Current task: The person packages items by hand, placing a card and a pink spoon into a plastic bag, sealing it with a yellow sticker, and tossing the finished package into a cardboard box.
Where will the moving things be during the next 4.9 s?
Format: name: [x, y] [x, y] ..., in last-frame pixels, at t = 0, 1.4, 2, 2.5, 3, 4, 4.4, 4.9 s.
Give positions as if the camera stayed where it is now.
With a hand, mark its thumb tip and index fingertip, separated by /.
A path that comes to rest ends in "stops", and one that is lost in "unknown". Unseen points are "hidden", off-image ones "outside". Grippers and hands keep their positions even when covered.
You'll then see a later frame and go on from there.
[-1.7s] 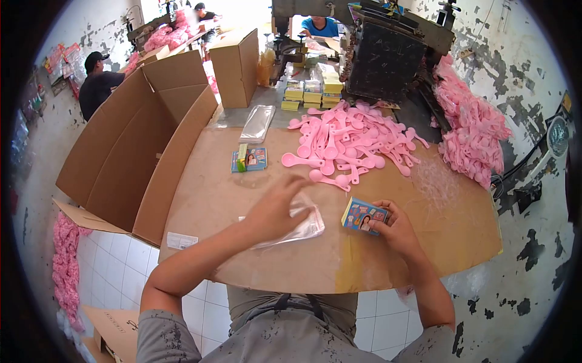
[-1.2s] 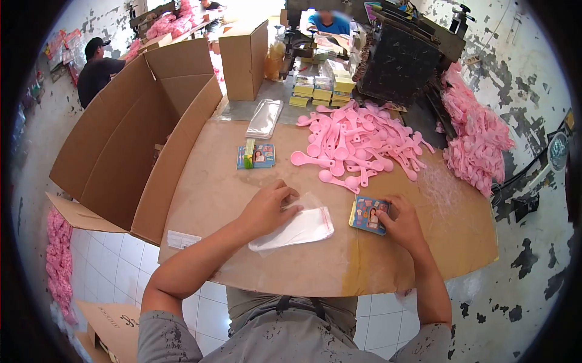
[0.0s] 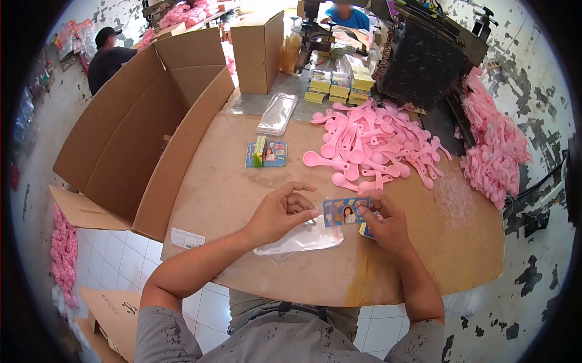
blue picture card with yellow back: [346, 212] [305, 228] [297, 258] [314, 236] [306, 249] [312, 238] [314, 235] [322, 230]
clear plastic bag: [298, 232] [300, 228] [303, 250] [311, 237] [306, 245] [312, 236] [314, 234] [322, 230]
pink plastic spoon: [324, 162] [346, 210] [310, 245] [315, 237] [305, 253] [312, 241] [316, 239] [321, 236]
left hand: [315, 215]/[315, 190] [313, 214]/[320, 200] [315, 239]/[330, 225] [309, 242]/[325, 202] [310, 222]/[320, 196] [311, 212]/[320, 193] [310, 212]/[319, 197] [312, 214]/[321, 204]
right hand: [359, 212]/[359, 195] [355, 214]/[350, 204] [346, 223]/[328, 195] [338, 212]/[337, 205] [333, 208]/[332, 195] [483, 215]/[489, 202] [325, 228]/[324, 206] [341, 213]/[336, 205]

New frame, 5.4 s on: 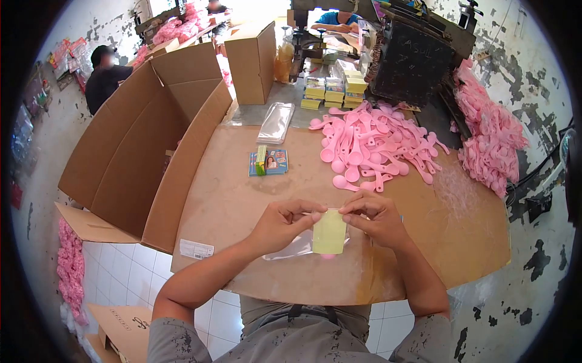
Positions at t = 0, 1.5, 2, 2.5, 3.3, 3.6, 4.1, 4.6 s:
blue picture card with yellow back: hidden [376, 214] [345, 225] [355, 207] [345, 225] [344, 226] [315, 241] [310, 249]
clear plastic bag: [298, 246] [308, 233] [301, 232] [302, 239] [304, 245] [310, 239] [311, 245] [307, 249]
left hand: [316, 218]/[324, 210] [310, 219]/[308, 213] [309, 210]/[309, 198] [318, 223]/[320, 204] [321, 228]/[326, 218] [321, 230]/[329, 211] stops
right hand: [347, 217]/[341, 210] [383, 215]/[383, 207] [356, 229]/[348, 220] [365, 210]/[361, 194] [358, 222]/[348, 210] [355, 221]/[348, 208] [337, 238]/[334, 227] [365, 196]/[361, 185]

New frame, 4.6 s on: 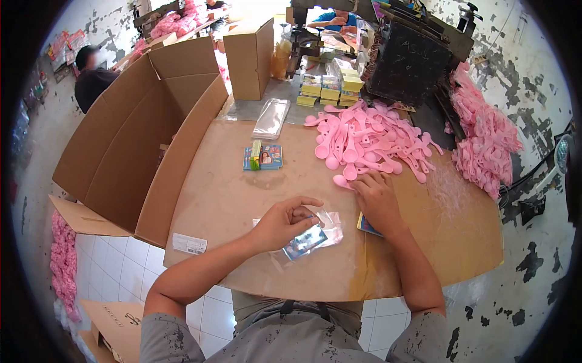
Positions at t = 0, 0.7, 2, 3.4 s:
blue picture card with yellow back: [305, 242] [305, 239] [313, 251] [319, 238]
clear plastic bag: [300, 244] [301, 241] [314, 246] [319, 235]
pink plastic spoon: [351, 185] [342, 220] hidden hidden
left hand: [316, 222]/[321, 206] [314, 220]/[319, 208] [314, 226]/[325, 200] [313, 211]/[323, 197]
right hand: [359, 193]/[355, 182] [354, 217]/[344, 214] [337, 203]/[337, 189] [357, 218]/[350, 200]

